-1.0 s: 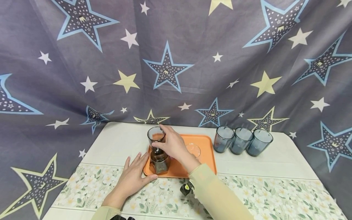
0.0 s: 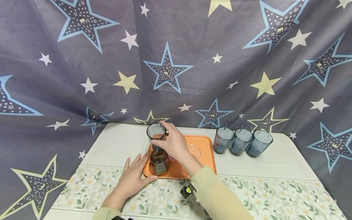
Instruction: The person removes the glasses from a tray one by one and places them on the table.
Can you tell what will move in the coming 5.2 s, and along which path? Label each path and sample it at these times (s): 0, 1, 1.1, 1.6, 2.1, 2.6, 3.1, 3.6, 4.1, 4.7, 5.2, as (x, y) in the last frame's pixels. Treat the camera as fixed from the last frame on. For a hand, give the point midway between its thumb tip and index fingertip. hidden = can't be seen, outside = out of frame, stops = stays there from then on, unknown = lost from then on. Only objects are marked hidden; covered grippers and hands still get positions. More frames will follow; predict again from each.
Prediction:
tall blue glass: (157, 137) (174, 131) (177, 132) (198, 135) (215, 137) (233, 138) (252, 135) (273, 134) (290, 137) (293, 141) (284, 146)
right hand: (153, 130) (169, 125) (173, 126) (194, 128) (212, 130) (231, 132) (252, 127) (274, 125) (291, 129) (294, 133) (285, 137)

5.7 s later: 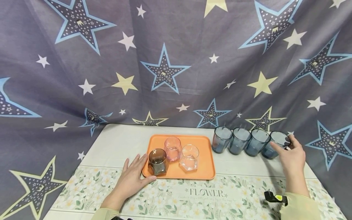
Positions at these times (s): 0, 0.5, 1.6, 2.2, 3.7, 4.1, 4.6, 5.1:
right hand: (277, 137) (278, 137) (277, 137) (271, 127) (198, 132) (191, 136) (184, 143) (183, 148)

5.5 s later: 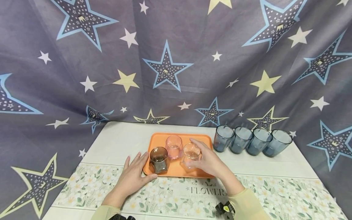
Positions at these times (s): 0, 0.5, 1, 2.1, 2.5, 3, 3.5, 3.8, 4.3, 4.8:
short clear glass: (191, 156) (191, 156) (191, 156) (197, 154) (205, 155) (218, 155) (223, 155) (225, 156) stops
right hand: (184, 150) (185, 151) (186, 151) (190, 151) (199, 151) (212, 151) (218, 150) (220, 151) stops

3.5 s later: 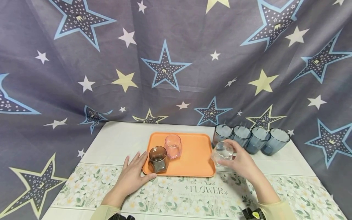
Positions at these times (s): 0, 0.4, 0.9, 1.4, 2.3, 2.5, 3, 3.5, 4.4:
right hand: (217, 149) (219, 150) (220, 150) (219, 151) (223, 145) (223, 142) (201, 138) (183, 136) (174, 140)

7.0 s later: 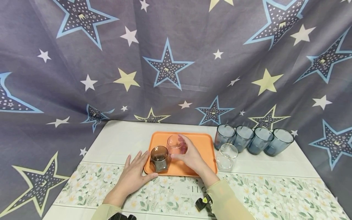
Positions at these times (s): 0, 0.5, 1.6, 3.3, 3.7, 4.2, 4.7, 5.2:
short pink glass: (176, 147) (178, 148) (194, 146) (248, 142) (253, 147) (254, 151) (251, 155) (249, 157)
right hand: (171, 144) (173, 145) (189, 144) (245, 141) (249, 144) (249, 148) (247, 151) (244, 153)

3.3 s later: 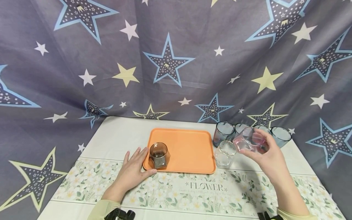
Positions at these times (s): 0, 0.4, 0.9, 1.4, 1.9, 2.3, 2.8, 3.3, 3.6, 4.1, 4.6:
short pink glass: (247, 140) (253, 144) (253, 148) (250, 153) (248, 155) stops
right hand: (244, 138) (248, 141) (248, 146) (245, 148) (243, 151) (242, 152) (242, 152) (242, 152) (244, 151) (246, 145) (237, 136)

